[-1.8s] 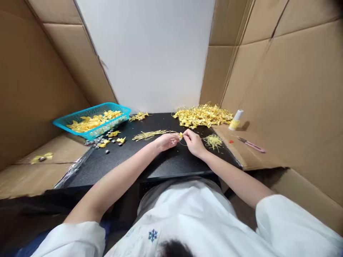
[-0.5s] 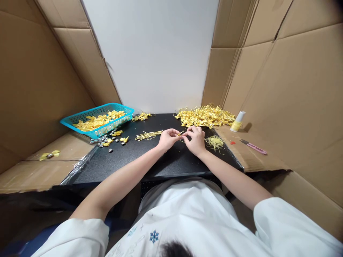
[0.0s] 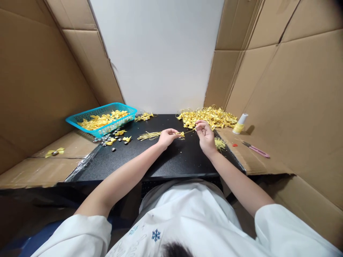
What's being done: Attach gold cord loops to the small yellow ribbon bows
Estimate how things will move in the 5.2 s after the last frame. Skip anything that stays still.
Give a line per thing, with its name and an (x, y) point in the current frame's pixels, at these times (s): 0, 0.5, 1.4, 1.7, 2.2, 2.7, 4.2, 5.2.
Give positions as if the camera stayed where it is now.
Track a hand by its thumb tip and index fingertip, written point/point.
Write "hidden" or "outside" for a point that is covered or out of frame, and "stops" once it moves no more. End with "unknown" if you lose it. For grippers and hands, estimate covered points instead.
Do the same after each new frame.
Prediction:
thin gold cord: (189, 131) (191, 130) (193, 129) (193, 129) (180, 135) (182, 134) (182, 132) (182, 127)
right hand: (196, 126)/(195, 128) (207, 115)/(206, 118) (210, 103)/(209, 106) (212, 104)/(211, 107) (185, 141)/(184, 141) stops

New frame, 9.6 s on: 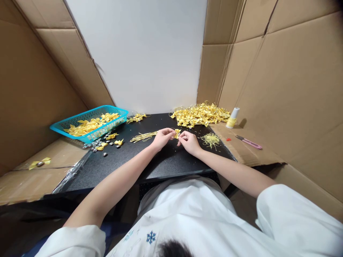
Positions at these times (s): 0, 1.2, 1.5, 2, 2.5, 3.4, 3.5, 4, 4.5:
thin gold cord: (176, 130) (176, 136) (176, 136) (177, 136) (174, 128) (177, 138) (178, 139) stops

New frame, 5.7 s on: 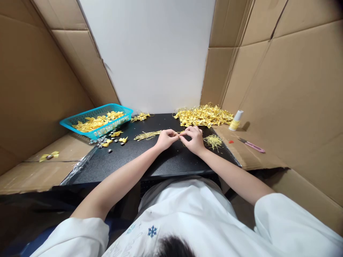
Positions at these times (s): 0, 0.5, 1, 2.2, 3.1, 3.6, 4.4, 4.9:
thin gold cord: (182, 141) (183, 143) (180, 141) (182, 134) (188, 131) (188, 131) (178, 140) (180, 141)
right hand: (181, 135)/(181, 136) (181, 134)/(180, 137) (182, 131)/(182, 132) (184, 128)/(183, 128) (201, 117)/(200, 117) (207, 111)/(207, 111) (178, 139)/(179, 138) (180, 135)/(180, 137)

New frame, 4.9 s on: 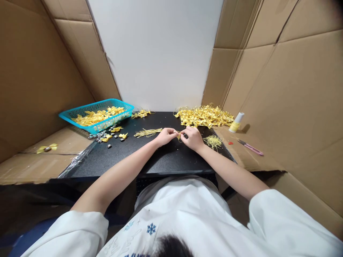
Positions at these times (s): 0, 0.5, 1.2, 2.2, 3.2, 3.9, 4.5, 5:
small yellow ribbon bow: (180, 136) (179, 137) (177, 138) (171, 140) stops
thin gold cord: (180, 140) (180, 142) (186, 134) (179, 129) (172, 131) (174, 133) (174, 131) (175, 129)
left hand: (179, 134)/(176, 137) (179, 136)/(176, 139) (175, 137)/(174, 133) (181, 134)/(180, 138) (173, 129)/(175, 132) (176, 130)/(176, 134) (174, 129)/(175, 132) (174, 129)/(173, 131)
right hand: (181, 134)/(180, 136) (181, 135)/(181, 137) (186, 119)/(186, 124) (176, 123)/(174, 123) (174, 130)/(172, 127) (176, 131)/(174, 132) (175, 129)/(176, 130) (179, 125)/(181, 126)

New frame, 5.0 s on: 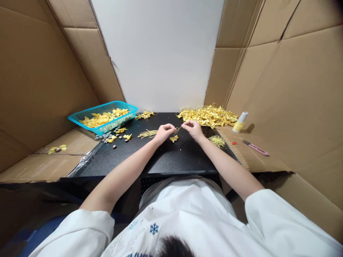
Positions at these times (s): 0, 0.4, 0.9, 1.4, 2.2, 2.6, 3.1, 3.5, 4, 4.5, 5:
thin gold cord: (178, 129) (180, 129) (181, 133) (174, 135) (169, 144) (171, 142) (172, 143) (172, 143) (175, 139) stops
left hand: (177, 129)/(176, 131) (176, 134)/(175, 138) (172, 132)/(171, 137) (174, 131)/(171, 136) (172, 139)/(170, 141) (174, 138)/(173, 139) (175, 140)/(175, 140) (177, 141)/(175, 139) (173, 140)/(175, 138) (176, 140)/(174, 139) (176, 137)/(176, 135)
right hand: (182, 126)/(183, 126) (183, 121)/(186, 123) (184, 126)/(186, 127) (175, 134)/(175, 134) (175, 140)/(175, 141) (177, 139)/(176, 141) (177, 142)/(177, 143) (175, 141)/(177, 142) (177, 138)/(178, 139) stops

